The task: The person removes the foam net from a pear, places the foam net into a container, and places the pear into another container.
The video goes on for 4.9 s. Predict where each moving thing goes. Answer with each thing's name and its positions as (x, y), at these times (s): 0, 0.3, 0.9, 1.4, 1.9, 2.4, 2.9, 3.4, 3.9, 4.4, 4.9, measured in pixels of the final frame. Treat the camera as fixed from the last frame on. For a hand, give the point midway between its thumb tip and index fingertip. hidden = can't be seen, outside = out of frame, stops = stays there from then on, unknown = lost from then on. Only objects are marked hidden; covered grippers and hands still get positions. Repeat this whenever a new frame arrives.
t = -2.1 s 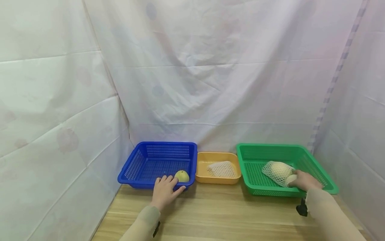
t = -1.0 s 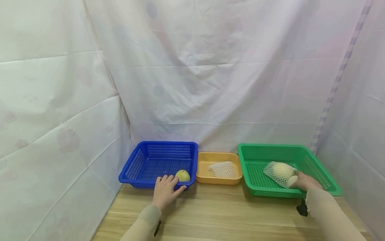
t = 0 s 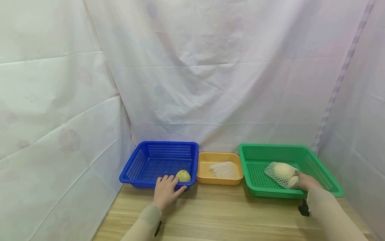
yellow pear: (294, 181) (294, 181) (295, 180) (296, 180) (298, 179) (299, 178) (296, 175) (293, 173) (289, 171) (286, 169) (282, 167)
white foam net: (294, 181) (293, 182) (294, 180) (295, 180) (297, 179) (298, 178) (295, 175) (292, 173) (288, 171) (285, 169) (282, 168)
right hand: (294, 182) (294, 182) (294, 181) (296, 180) (299, 180) (301, 179) (298, 176) (295, 173) (290, 171) (286, 169) (282, 168)

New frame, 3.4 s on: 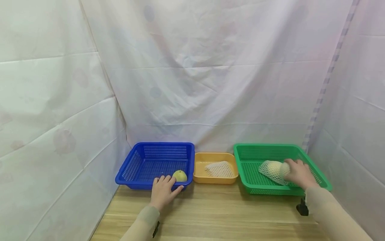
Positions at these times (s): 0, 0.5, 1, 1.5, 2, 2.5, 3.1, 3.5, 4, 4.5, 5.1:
yellow pear: (285, 170) (281, 168) (279, 166) (276, 164) (273, 164) (269, 163) (264, 161) (261, 161) (256, 162) (251, 163) (246, 165)
white foam net: (285, 170) (281, 168) (278, 166) (275, 165) (272, 164) (269, 164) (264, 162) (261, 162) (255, 163) (250, 164) (246, 166)
right hand: (287, 170) (283, 169) (279, 166) (275, 165) (273, 164) (269, 163) (264, 162) (261, 161) (255, 163) (250, 164) (245, 165)

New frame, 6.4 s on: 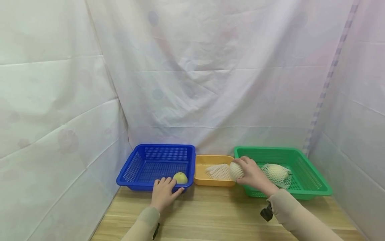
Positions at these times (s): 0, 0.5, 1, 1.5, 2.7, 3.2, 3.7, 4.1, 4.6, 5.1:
yellow pear: (236, 171) (232, 174) (227, 180) (223, 190) (219, 201) stops
white foam net: (236, 171) (231, 175) (226, 181) (223, 190) (218, 201) stops
left hand: (179, 190) (179, 189) (179, 189) (179, 189) (179, 190) (179, 189) (179, 189) (179, 189) (180, 186) (187, 182)
right hand: (235, 171) (230, 175) (225, 181) (222, 190) (218, 202) (218, 201) (221, 201) stops

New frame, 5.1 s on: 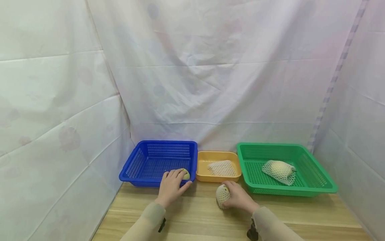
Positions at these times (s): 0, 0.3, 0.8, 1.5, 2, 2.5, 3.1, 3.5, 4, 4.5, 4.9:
yellow pear: (223, 196) (224, 196) (225, 195) (232, 194) (228, 194) (220, 194) (215, 195) (215, 196) (219, 197) stops
white foam net: (223, 197) (223, 196) (224, 197) (233, 196) (230, 196) (222, 195) (216, 196) (218, 197) (223, 198) stops
left hand: (189, 179) (201, 180) (227, 185) (234, 190) (226, 190) (216, 190) (211, 191) (214, 195) (219, 198) (221, 198) (223, 198)
right hand: (223, 195) (223, 195) (224, 191) (228, 194) (226, 194) (220, 195) (215, 196) (216, 196) (219, 199) stops

